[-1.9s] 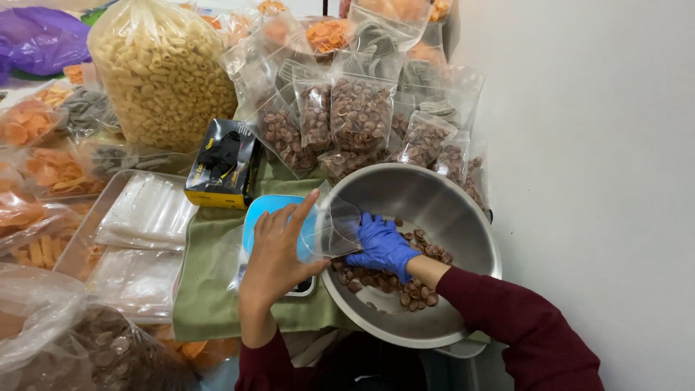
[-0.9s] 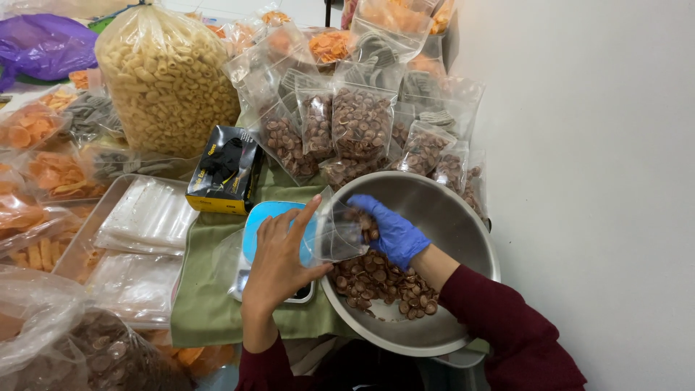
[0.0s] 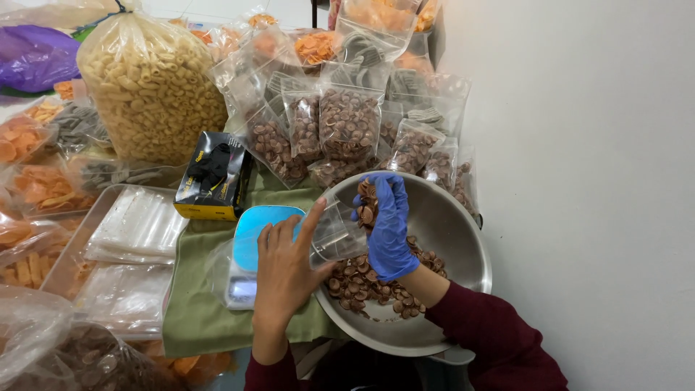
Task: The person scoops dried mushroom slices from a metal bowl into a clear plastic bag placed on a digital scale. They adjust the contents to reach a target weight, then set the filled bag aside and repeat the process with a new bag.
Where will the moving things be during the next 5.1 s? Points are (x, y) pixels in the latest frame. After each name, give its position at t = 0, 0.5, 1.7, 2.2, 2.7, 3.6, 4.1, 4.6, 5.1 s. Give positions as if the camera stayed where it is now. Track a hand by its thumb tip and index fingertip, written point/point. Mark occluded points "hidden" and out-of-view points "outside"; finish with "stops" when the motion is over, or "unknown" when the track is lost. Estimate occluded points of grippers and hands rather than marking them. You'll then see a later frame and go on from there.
handful of dried mushroom slices: (368, 204) (360, 207) (355, 210) (355, 210) (354, 213) (347, 220) (344, 216) hidden hidden
right hand: (378, 181)/(369, 179) (370, 184)/(361, 185) (358, 204)/(356, 204) (354, 208)/(357, 208) (352, 209)/(355, 212) (348, 214)/(350, 228) (348, 217)/(349, 240) (346, 222)/(346, 249) (343, 221)/(344, 244)

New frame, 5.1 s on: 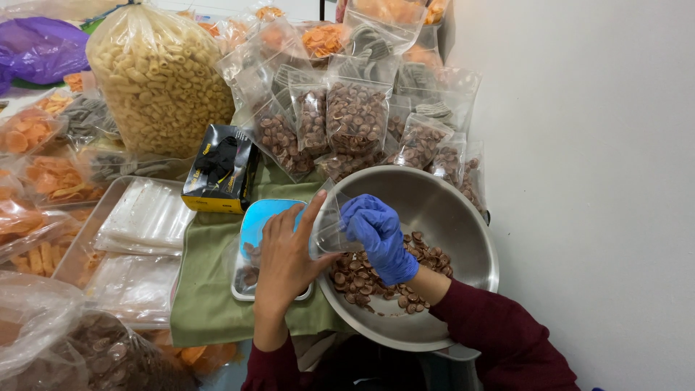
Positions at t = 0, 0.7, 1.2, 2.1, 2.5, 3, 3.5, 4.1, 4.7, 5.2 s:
handful of dried mushroom slices: hidden hidden hidden hidden hidden hidden hidden (349, 229) (357, 223) (385, 192)
right hand: (349, 214)/(350, 238) (353, 242)/(362, 214) (328, 274)/(327, 260) (390, 248)/(394, 240) (347, 245)/(364, 214) (326, 262)/(334, 224) (321, 254)/(331, 223) (319, 237)/(323, 218) (342, 215)/(345, 203) (395, 156)/(382, 170)

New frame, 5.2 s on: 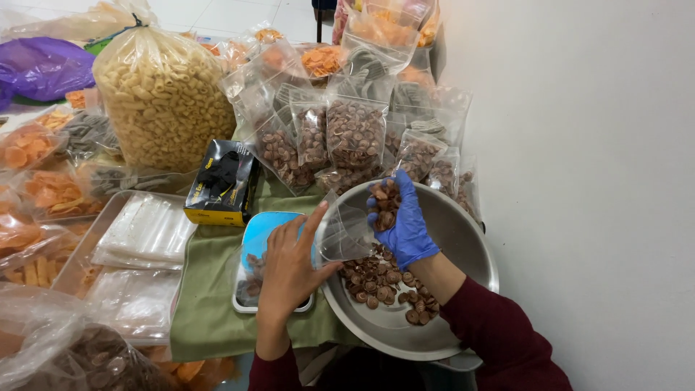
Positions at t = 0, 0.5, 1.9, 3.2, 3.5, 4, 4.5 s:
handful of dried mushroom slices: (386, 204) (379, 206) (373, 215) (374, 222) stops
right hand: (395, 170)/(382, 183) (390, 175)/(386, 187) (378, 190)/(375, 202) (369, 191)/(357, 207) (374, 196)/(361, 200) stops

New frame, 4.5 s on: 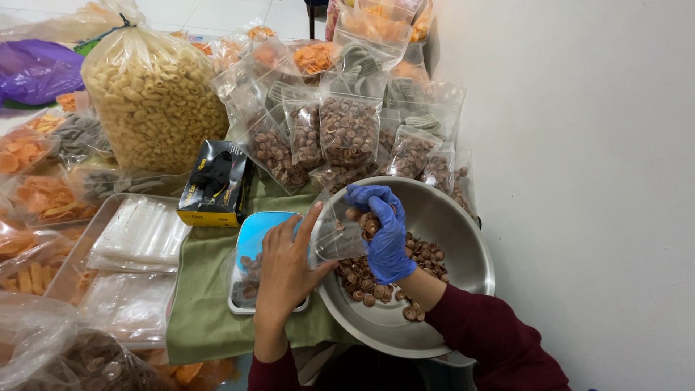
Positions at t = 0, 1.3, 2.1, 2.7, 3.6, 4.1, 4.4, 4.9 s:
handful of dried mushroom slices: (366, 223) (353, 232) hidden hidden hidden hidden hidden hidden
handful of dried mushroom slices: hidden hidden hidden hidden hidden (340, 285) (349, 261) (366, 213)
right hand: (368, 194)/(355, 195) (345, 202)/(317, 179) (341, 219)/(314, 196) (336, 216)/(315, 189) (351, 302)/(351, 236) (346, 294)/(330, 272) (330, 262)/(323, 247) (364, 188)/(354, 196)

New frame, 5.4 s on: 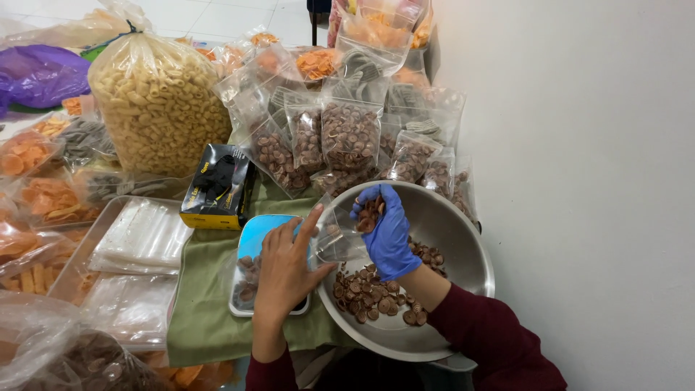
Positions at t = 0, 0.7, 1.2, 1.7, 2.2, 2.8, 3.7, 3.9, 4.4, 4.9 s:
handful of dried mushroom slices: (369, 214) (357, 220) (354, 229) (354, 236) (353, 237) hidden hidden hidden hidden hidden
right hand: (378, 183)/(364, 195) (373, 196)/(360, 218) (358, 202)/(353, 222) (352, 206)/(347, 230) (350, 210)/(342, 232) (353, 213)/(346, 236) (364, 307)/(356, 315) (385, 329)/(398, 335) (389, 261)/(391, 252) (343, 283)/(341, 232)

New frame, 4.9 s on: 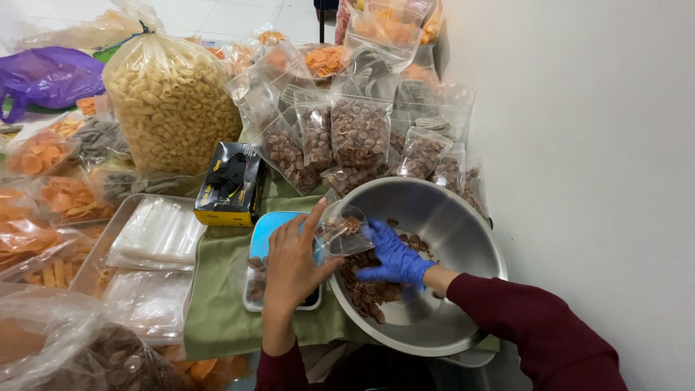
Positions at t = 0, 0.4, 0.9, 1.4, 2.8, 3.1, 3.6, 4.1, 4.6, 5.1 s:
handful of dried mushroom slices: hidden hidden (352, 267) (365, 250) (380, 210) (380, 211) (379, 212) (383, 215) (381, 216) (377, 220)
right hand: (353, 279)/(350, 228) (353, 307)/(330, 260) (340, 279)/(333, 252) (353, 235)/(355, 230) (381, 185)/(379, 186) (383, 183)/(381, 187) (385, 186)/(379, 189) (401, 191)/(379, 198) (401, 192)/(377, 200) (393, 198)/(376, 202)

